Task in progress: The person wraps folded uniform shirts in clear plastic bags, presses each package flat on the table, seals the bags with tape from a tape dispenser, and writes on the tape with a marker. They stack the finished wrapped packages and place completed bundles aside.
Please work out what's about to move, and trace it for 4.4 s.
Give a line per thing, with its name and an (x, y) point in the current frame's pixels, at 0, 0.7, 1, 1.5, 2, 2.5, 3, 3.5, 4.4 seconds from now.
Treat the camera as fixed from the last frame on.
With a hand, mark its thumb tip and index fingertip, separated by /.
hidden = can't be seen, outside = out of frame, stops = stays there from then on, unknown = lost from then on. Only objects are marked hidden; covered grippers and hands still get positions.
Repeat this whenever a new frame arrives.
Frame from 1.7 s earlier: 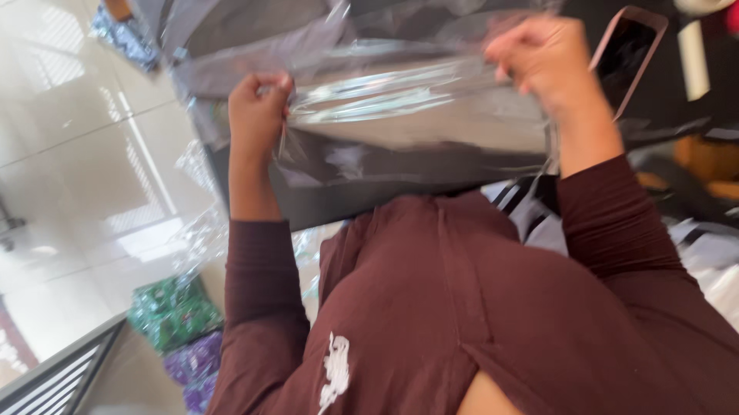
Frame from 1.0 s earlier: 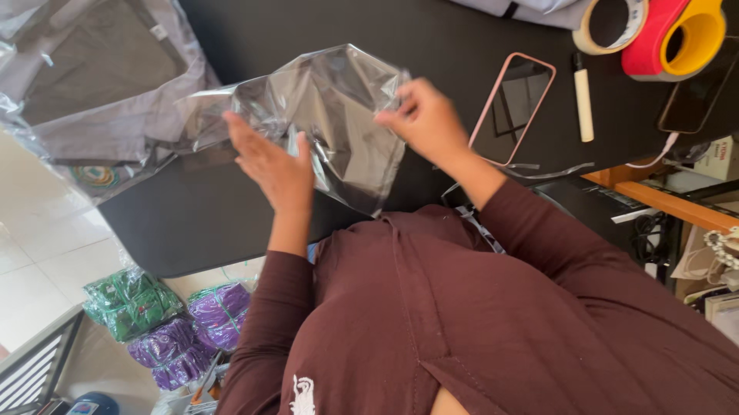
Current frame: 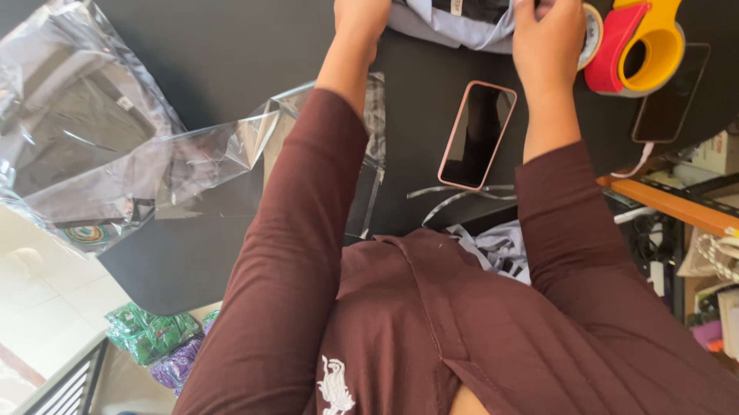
clear plastic bag: (263, 156) (263, 156) (263, 156) (311, 148) (309, 207) (320, 301) outside (300, 190) (312, 257)
folded gray uniform shirt: (456, 21) (321, 74) (331, 101) (524, 270) (329, 363) (381, 376) (436, 330) (349, 262) (335, 246)
left hand: outside/(381, 7) (261, 19)/(257, 24) unknown
right hand: outside (370, 86)/(339, 82) (402, 74)/(379, 69) (485, 181)/(485, 150) (339, 281)/(328, 253) (392, 301)/(393, 278) (501, 270)/(493, 246) (379, 176)/(390, 154) (379, 184)/(426, 139)

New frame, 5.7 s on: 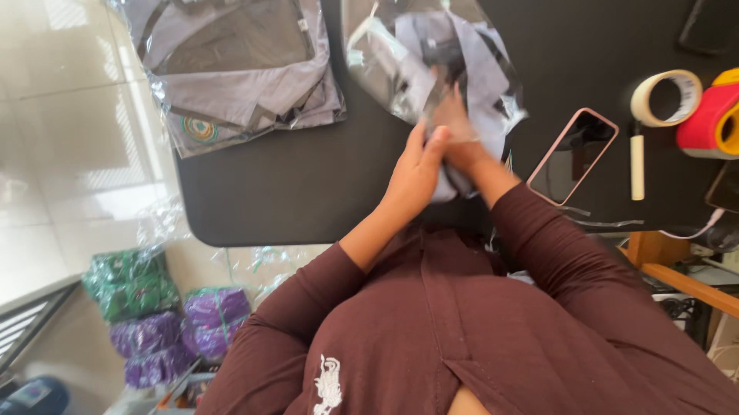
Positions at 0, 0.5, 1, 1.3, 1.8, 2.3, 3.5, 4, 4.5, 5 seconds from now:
clear plastic bag: (430, 63) (436, 94) (470, 98) (460, 94) (420, 106) (424, 119) (438, 120) (439, 141) (438, 141) (446, 126)
folded gray uniform shirt: (450, 92) (462, 116) (473, 111) (466, 103) (425, 109) (428, 117) (437, 113) (434, 133) (437, 137) (447, 121)
left hand: (440, 134)/(424, 119) (516, 143)/(530, 93) (441, 136)/(422, 103) (420, 148)/(399, 136) (485, 175)/(505, 145) (445, 184)/(477, 163) (385, 154)/(378, 114) (373, 176)/(369, 138) (396, 162)/(382, 123) (419, 107)/(420, 74)
right hand: (423, 121)/(422, 106) (471, 112)/(444, 100) (474, 106)/(447, 91) (471, 82)/(444, 68) (481, 118)/(456, 100) (502, 163)/(482, 139) (500, 165)/(511, 160) (496, 210)/(508, 217) (440, 176)/(437, 149) (470, 102)/(501, 72)

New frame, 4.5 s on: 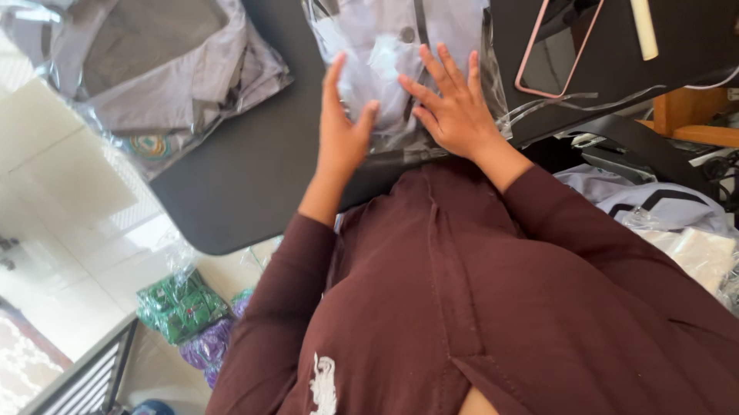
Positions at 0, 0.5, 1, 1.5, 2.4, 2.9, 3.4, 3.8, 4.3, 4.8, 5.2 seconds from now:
clear plastic bag: (404, 67) (408, 46) (406, 28) (414, 60) (429, 97) (426, 94) (410, 107) (410, 100) (409, 89) (406, 83) (413, 51)
folded gray uniform shirt: (402, 62) (408, 40) (405, 22) (413, 54) (422, 91) (421, 87) (404, 98) (405, 91) (407, 87) (404, 82) (413, 51)
thin adhesive backing strip: hidden hidden hidden hidden (439, 136) (434, 138) (635, 146) hidden hidden hidden hidden
left hand: (367, 107)/(336, 68) (370, 34)/outside outside (372, 125)/(355, 92) (356, 139)/(358, 150) (354, 139)/(358, 150) (327, 158)/(331, 133) (335, 160)/(337, 156) (336, 130)/(335, 133) (370, 144)/(374, 130) (410, 91)/(399, 77)
right hand: (419, 106)/(406, 76) (428, 7)/outside outside (463, 118)/(463, 77) (363, 150)/(365, 147) (367, 155)/(370, 149) (658, 138)/(652, 134) (497, 139)/(494, 137) (502, 107)/(506, 118) (506, 128)/(493, 124) (577, 59)/(562, 31)

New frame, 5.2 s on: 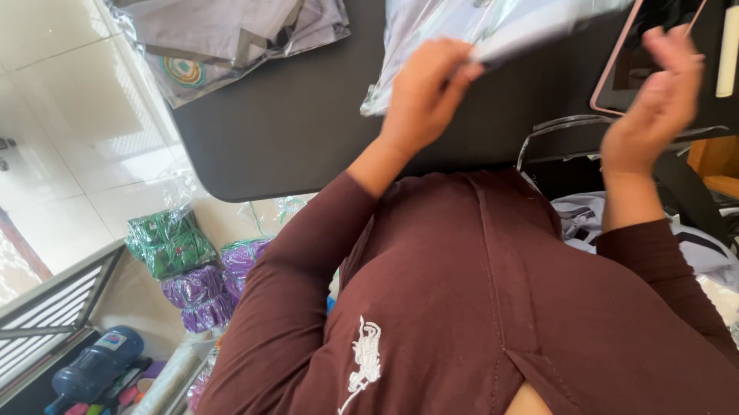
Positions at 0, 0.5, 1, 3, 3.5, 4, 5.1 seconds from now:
clear plastic bag: (485, 29) (452, 79) (446, 74) (426, 62) (437, 54) hidden hidden
folded gray uniform shirt: (485, 29) (452, 82) (446, 79) (426, 62) (437, 54) hidden hidden
bagged gray uniform shirt: (231, 35) (231, 35) (231, 35) hidden hidden (471, 62) (458, 67)
bagged gray uniform shirt: hidden hidden hidden hidden (194, 56) (194, 56) (258, 57)
left hand: (470, 71)/(463, 53) (401, 77)/(389, 41) (435, 90)/(426, 45) (381, 105)/(373, 80) (312, 127)/(316, 113) (351, 91)/(378, 84) (187, 42)/(197, 51)
right hand: (658, 73)/(648, 41) (488, 53)/(510, 11) (451, 66)/(479, 10) unknown

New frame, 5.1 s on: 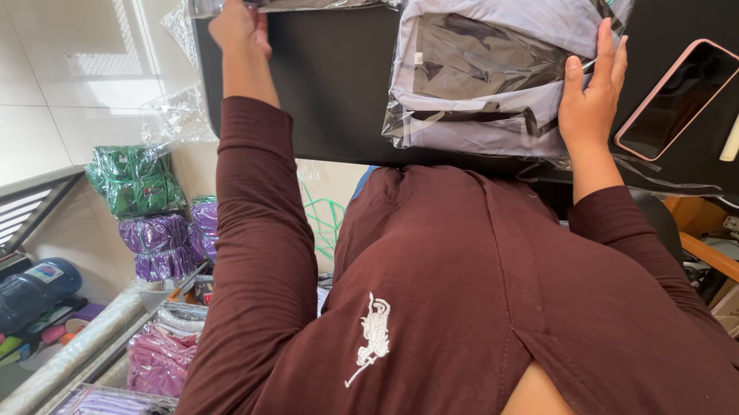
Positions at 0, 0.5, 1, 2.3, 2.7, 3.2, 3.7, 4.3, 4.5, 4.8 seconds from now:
bagged gray uniform shirt: (300, 5) (418, 39) (559, 79) (493, 88) (492, 87) (494, 84) (493, 89) (496, 91) (496, 91) (493, 81)
right hand: (571, 62)/(607, 25) (570, 58)/outside (691, 24)/(679, 27) (506, 78)/(541, 28) (505, 79)/(535, 32) (508, 68)/(537, 23) (508, 66)/(536, 24) (510, 63)/(536, 23) (510, 62)/(535, 22) (506, 61)/(532, 18)

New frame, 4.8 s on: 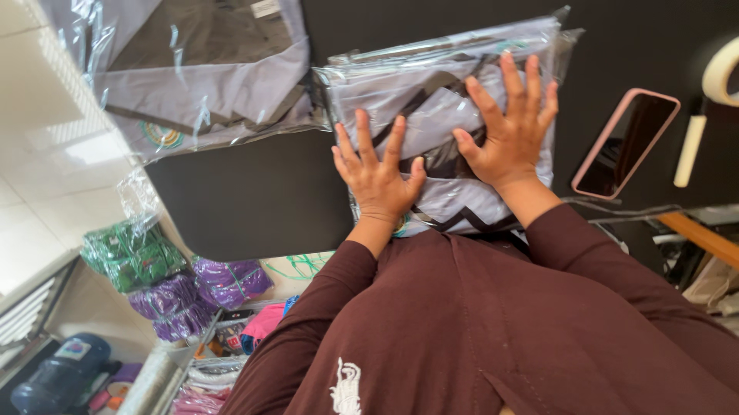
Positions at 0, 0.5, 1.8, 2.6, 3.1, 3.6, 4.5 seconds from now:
bagged gray uniform shirt: (445, 138) (427, 135) hidden hidden hidden hidden hidden
bagged gray uniform shirt: (196, 58) (196, 58) (435, 97) (440, 114) (445, 131) (453, 155) (466, 172)
left hand: (419, 156)/(401, 118) (331, 129)/(297, 113) (343, 74)/(311, 53) (347, 156)/(335, 124) (343, 158)/(293, 118) outside outside
right hand: (452, 127)/(468, 80) (593, 118)/(644, 113) (539, 95)/(560, 69) (527, 93)/(553, 73) (548, 82)/(581, 65) unknown

